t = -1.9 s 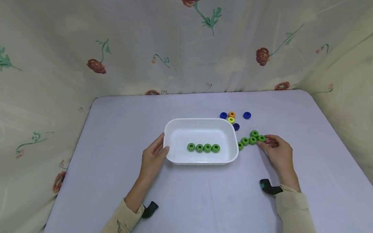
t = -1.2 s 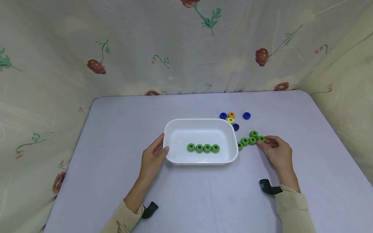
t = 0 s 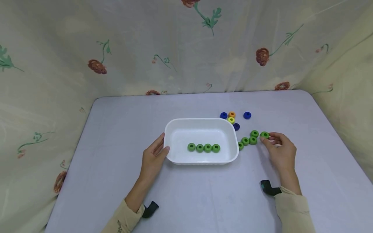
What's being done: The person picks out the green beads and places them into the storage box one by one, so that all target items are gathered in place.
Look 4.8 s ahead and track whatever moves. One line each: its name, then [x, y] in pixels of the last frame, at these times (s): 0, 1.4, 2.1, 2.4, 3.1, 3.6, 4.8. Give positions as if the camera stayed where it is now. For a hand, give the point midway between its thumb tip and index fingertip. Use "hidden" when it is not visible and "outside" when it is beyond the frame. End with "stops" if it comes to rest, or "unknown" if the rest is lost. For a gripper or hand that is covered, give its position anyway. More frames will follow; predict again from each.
green bead: [265, 135] [241, 133] stops
green bead: [253, 140] [253, 140] [253, 140] [253, 140] [256, 140] [254, 134] [218, 135]
right hand: [264, 135] [254, 139] [253, 139] [253, 140] [256, 138] [254, 134] [221, 136]

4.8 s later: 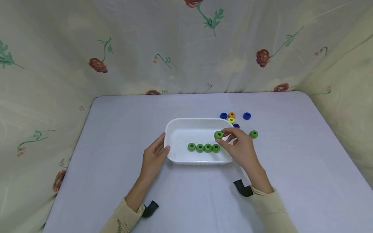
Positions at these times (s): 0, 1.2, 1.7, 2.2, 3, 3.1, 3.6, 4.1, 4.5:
green bead: [219, 135] [184, 141] [184, 143] stops
right hand: [221, 136] [187, 141] [188, 142] [189, 143] [188, 141] [189, 139] [210, 126] [241, 126] [248, 134]

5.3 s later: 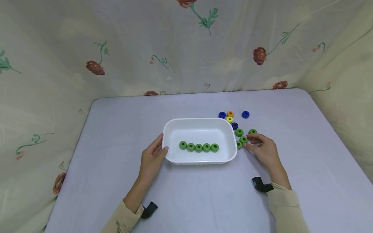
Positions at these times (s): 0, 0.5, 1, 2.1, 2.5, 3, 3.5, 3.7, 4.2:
green bead: [244, 140] [243, 140] [244, 140] [245, 138] [247, 136] [247, 130] [231, 128] [225, 128] [213, 132]
right hand: [246, 138] [245, 139] [245, 139] [246, 137] [247, 135] [247, 130] [233, 127] [228, 128] [215, 133]

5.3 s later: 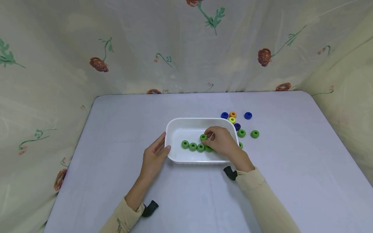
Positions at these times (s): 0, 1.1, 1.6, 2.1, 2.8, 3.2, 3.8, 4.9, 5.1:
green bead: [241, 146] [241, 146] [241, 146] [241, 146] [240, 146] [240, 145] [240, 145] [240, 135] [233, 134]
right hand: [206, 138] [205, 138] [220, 128] [244, 134] [240, 144] [240, 144] [240, 144] [241, 135] [234, 134]

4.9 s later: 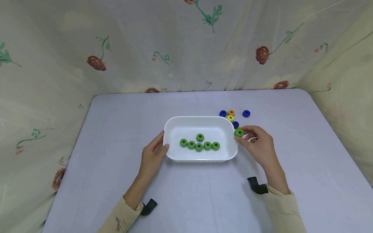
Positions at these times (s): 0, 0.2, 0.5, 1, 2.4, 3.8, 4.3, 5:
green bead: [238, 133] [232, 132] [219, 133] [210, 134] [208, 138] stops
right hand: [239, 133] [233, 132] [221, 132] [212, 134] [210, 137] [254, 123] [258, 129] [255, 132]

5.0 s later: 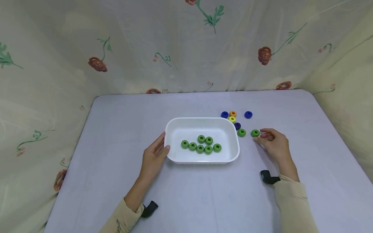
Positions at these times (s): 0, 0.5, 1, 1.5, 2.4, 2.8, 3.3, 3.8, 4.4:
green bead: [255, 133] [255, 133] [255, 133] [255, 133] [253, 128] [243, 123] [221, 132] [216, 137] [214, 139]
right hand: [257, 133] [255, 132] [255, 132] [255, 132] [253, 127] [243, 124] [223, 132] [218, 137] [216, 138]

